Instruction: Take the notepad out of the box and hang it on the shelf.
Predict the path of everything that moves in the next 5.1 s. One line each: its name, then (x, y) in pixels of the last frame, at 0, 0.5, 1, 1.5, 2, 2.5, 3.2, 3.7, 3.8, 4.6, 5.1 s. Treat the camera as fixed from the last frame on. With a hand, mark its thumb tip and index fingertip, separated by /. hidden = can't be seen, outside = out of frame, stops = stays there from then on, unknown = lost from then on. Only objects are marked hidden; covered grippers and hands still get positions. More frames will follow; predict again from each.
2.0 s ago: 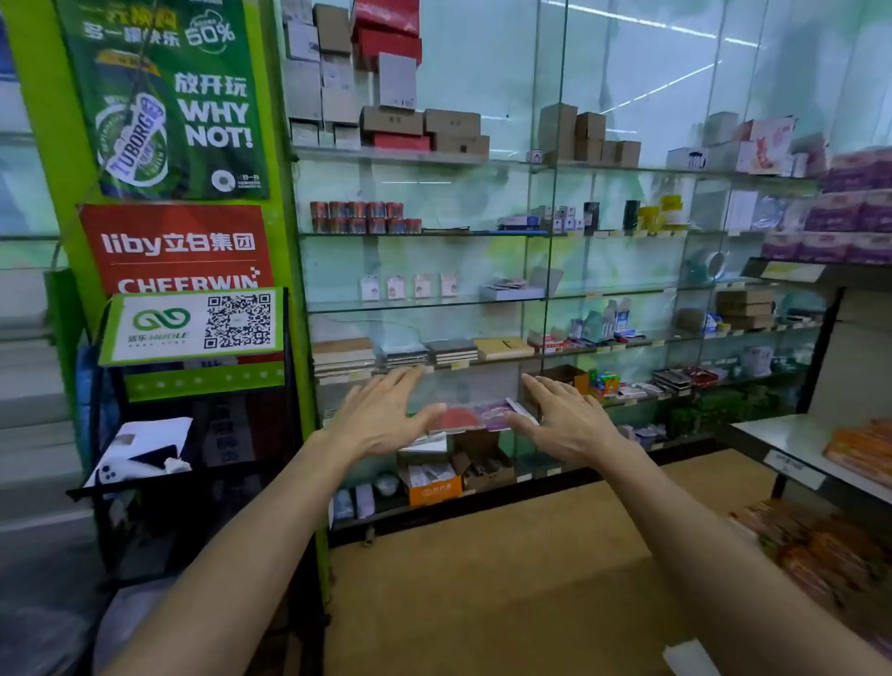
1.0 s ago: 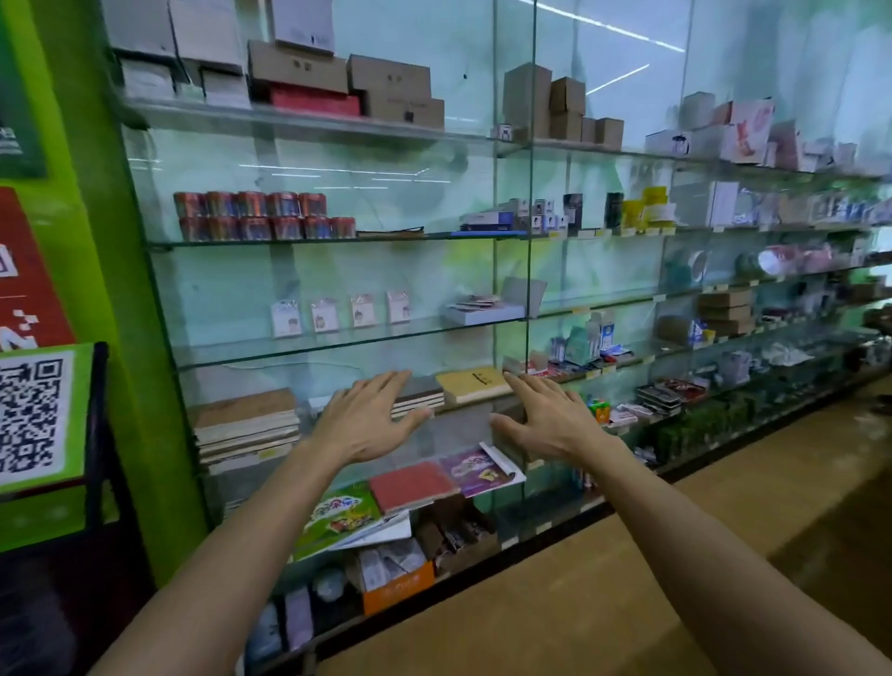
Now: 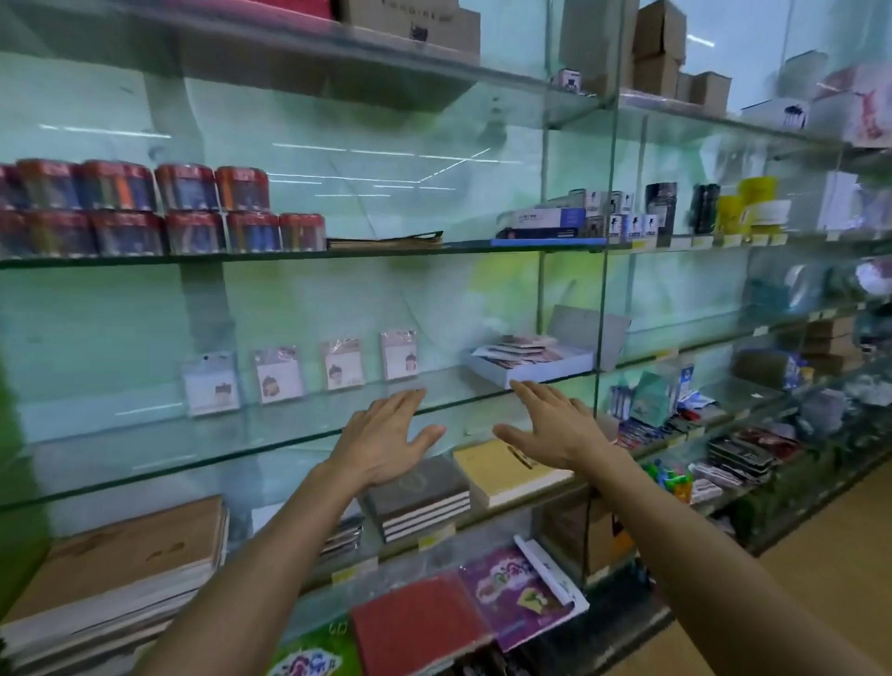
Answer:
pale blue cartoon notepad pack: hidden hidden hidden (486, 351) (487, 322) (409, 335) (250, 354) (208, 385) stops
left hand: (441, 421)/(424, 383) (467, 377)/(457, 353) (483, 336)/(485, 328) (464, 333)/(467, 326) (434, 324)/(438, 320) (388, 315)/(390, 313) (222, 332)/(221, 331) (182, 362)/(179, 360) (180, 362)/(176, 357) (358, 343)/(358, 345) (445, 339)/(443, 345)
right hand: (496, 423)/(512, 374) (513, 386)/(530, 352) (517, 346)/(519, 336) (489, 351)/(489, 348) (499, 313)/(495, 327) (420, 325)/(416, 334) (293, 376)/(301, 383) (263, 382)/(277, 391) (263, 382)/(280, 390) (395, 349)/(402, 360) (485, 351)/(493, 344)

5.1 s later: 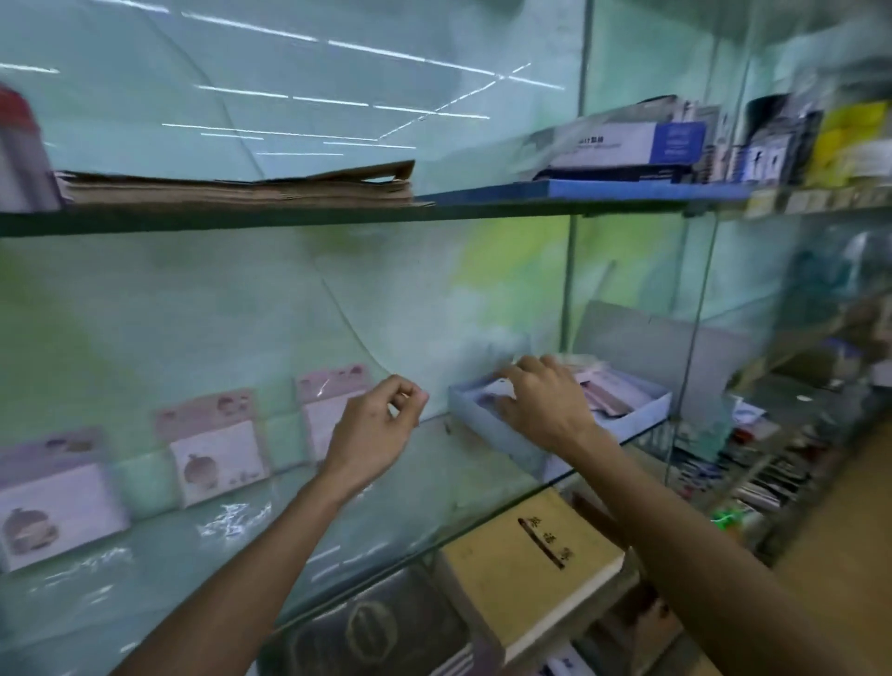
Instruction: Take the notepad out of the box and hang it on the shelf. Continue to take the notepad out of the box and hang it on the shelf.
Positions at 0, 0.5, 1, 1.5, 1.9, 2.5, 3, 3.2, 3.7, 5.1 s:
purple cartoon notepad pack: hidden (501, 352) (468, 347) (281, 412) (113, 478) (13, 512) (25, 504) stops
left hand: (425, 393)/(420, 402) (438, 384)/(440, 389) (417, 374)/(422, 378) (256, 424)/(259, 412) (91, 493)/(87, 475) outside (130, 493)/(141, 483) (254, 453)/(260, 445) (456, 401)/(464, 398) (320, 375)/(318, 370)
right hand: (496, 398)/(508, 382) (522, 351)/(521, 363) (502, 329)/(487, 335) (338, 353)/(331, 351) (147, 413)/(145, 411) (49, 453)/(56, 444) (201, 405)/(203, 400) (332, 404)/(332, 405) (514, 399)/(525, 384) (398, 365)/(393, 377)

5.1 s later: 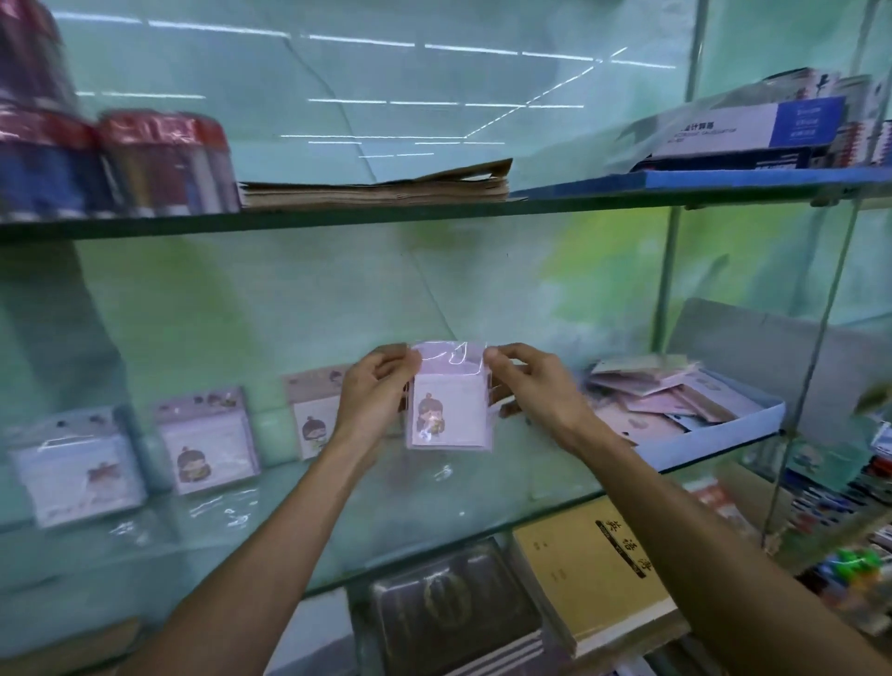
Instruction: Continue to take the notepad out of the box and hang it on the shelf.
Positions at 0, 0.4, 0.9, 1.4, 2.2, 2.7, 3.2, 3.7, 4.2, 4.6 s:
purple cartoon notepad pack: (449, 396) (361, 406) (231, 440) (233, 437) (211, 443) stops
peach-pink cartoon notepad pack: hidden hidden hidden hidden hidden (620, 370) (560, 316) (436, 374) (336, 412) (326, 421)
left hand: (418, 356)/(416, 352) (316, 367)/(313, 361) (128, 427)/(122, 420) (150, 453)/(157, 452) (465, 395)/(470, 389) (560, 396)/(563, 395) (505, 392)/(511, 389) (390, 347)/(397, 342) (306, 369)/(316, 369) (283, 384)/(291, 378)
right hand: (488, 353)/(482, 364) (394, 364)/(390, 364) (236, 393)/(233, 395) (241, 389)/(236, 380) (535, 365)/(532, 367) (643, 375)/(642, 370) (605, 318)/(592, 319) (474, 375)/(462, 382) (373, 430)/(374, 425) (368, 427)/(369, 424)

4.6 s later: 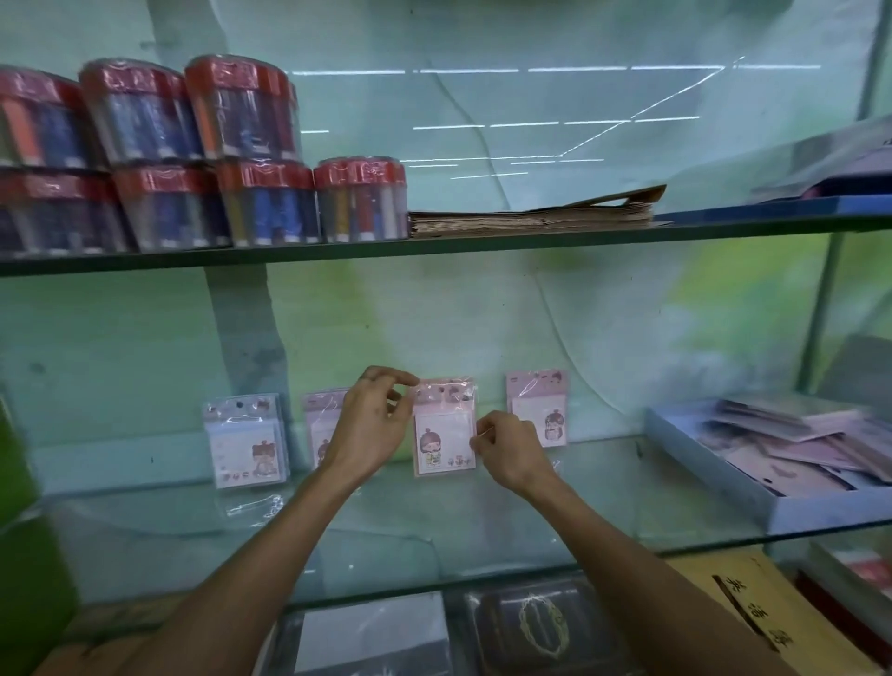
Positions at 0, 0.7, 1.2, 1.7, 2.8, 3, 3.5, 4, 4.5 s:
peach-pink cartoon notepad pack: hidden hidden (771, 402) (715, 368) (516, 427) (469, 424) (441, 428) (443, 420) (443, 420)
left hand: (411, 389)/(416, 384) (566, 433)/(574, 436) (710, 447)/(714, 445) (650, 413)/(658, 412) (497, 421)/(503, 411) (451, 425)/(445, 410) (410, 447)/(413, 440) (527, 434)/(532, 432) (688, 420)/(695, 420)
right hand: (478, 438)/(479, 435) (648, 396)/(644, 401) (769, 428)/(792, 415) (774, 360)/(755, 367) (532, 377)/(525, 379) (487, 380)/(481, 383) (458, 389)/(452, 387) (592, 406)/(587, 410) (762, 431)/(788, 387)

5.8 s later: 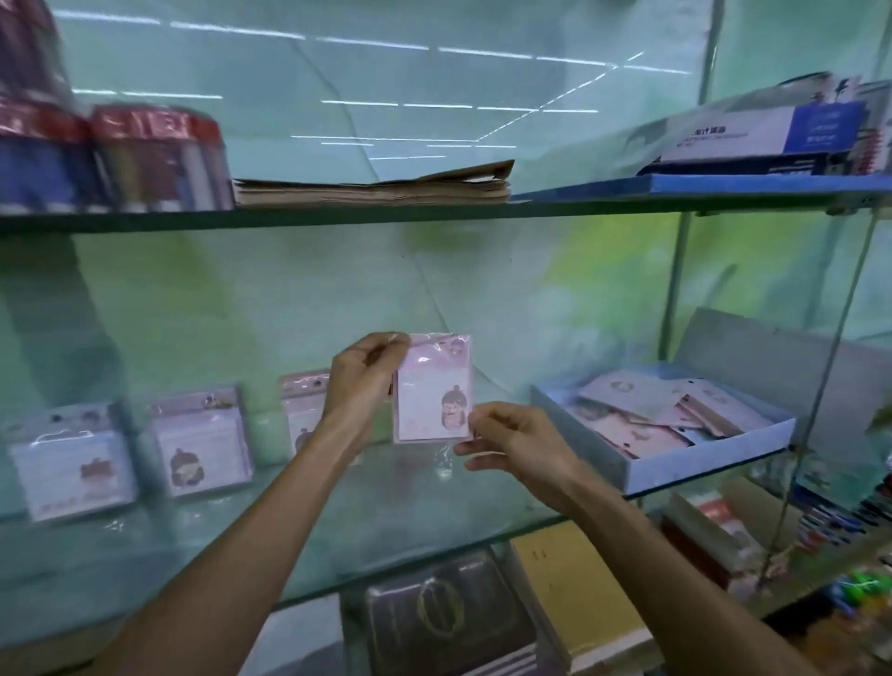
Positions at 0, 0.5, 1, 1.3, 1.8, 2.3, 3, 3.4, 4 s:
pink cartoon notepad pack: (432, 387) (418, 415) (427, 399) (430, 399) (437, 422) (423, 406) (413, 380) (419, 397) (419, 397)
purple cartoon notepad pack: hidden hidden hidden hidden hidden hidden hidden (631, 379) (514, 356)
left hand: (404, 347)/(410, 340) (390, 372)/(396, 373) (375, 405)/(380, 406) (386, 408)/(392, 407) (516, 414)/(523, 412) (487, 398)/(495, 396) (464, 381)/(472, 378) (505, 378)/(513, 374) (477, 337)/(479, 333)
right hand: (471, 419)/(461, 426) (450, 367)/(446, 370) (460, 365)/(452, 363) (469, 357)/(471, 352) (601, 407)/(619, 385) (586, 399)/(598, 376) (590, 404)/(603, 384) (630, 368)/(653, 365) (544, 341)/(516, 360)

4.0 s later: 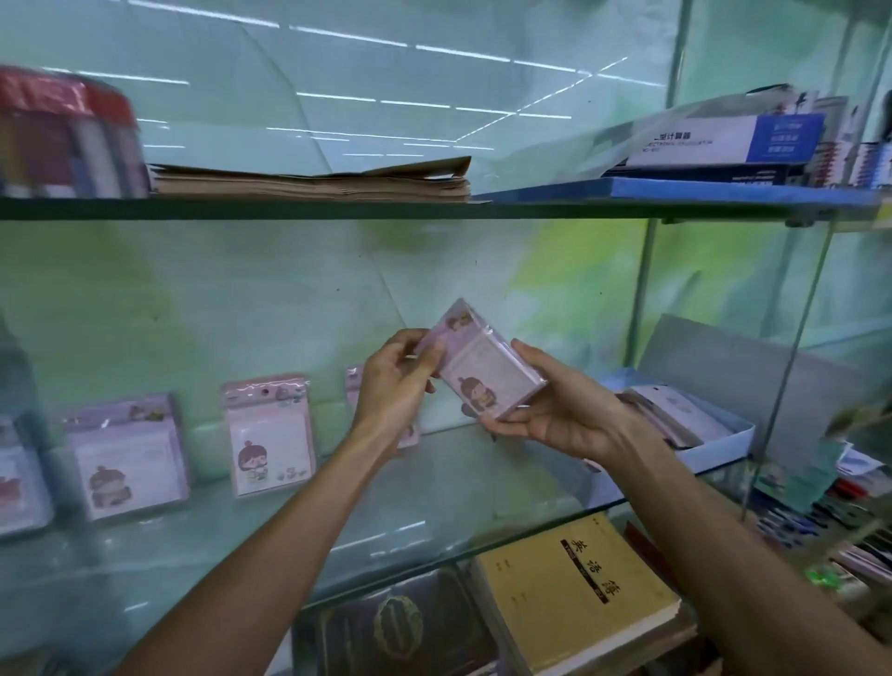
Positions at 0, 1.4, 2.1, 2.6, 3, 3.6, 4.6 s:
purple cartoon notepad pack: (479, 362) (194, 442) (155, 457) (138, 462) stops
pink cartoon notepad pack: hidden hidden hidden hidden hidden (593, 392) (390, 395)
left hand: (438, 344)/(440, 340) (63, 397)/(75, 390) (18, 443)/(32, 436) (320, 414)/(326, 410) (503, 413)/(511, 412) (543, 424)/(552, 420) (363, 348)/(368, 347)
right hand: (507, 350)/(479, 368) (188, 389)/(187, 390) (159, 399)/(161, 390) (407, 388)/(402, 387) (577, 406)/(566, 396) (610, 385)/(602, 389) (429, 439)/(420, 437)

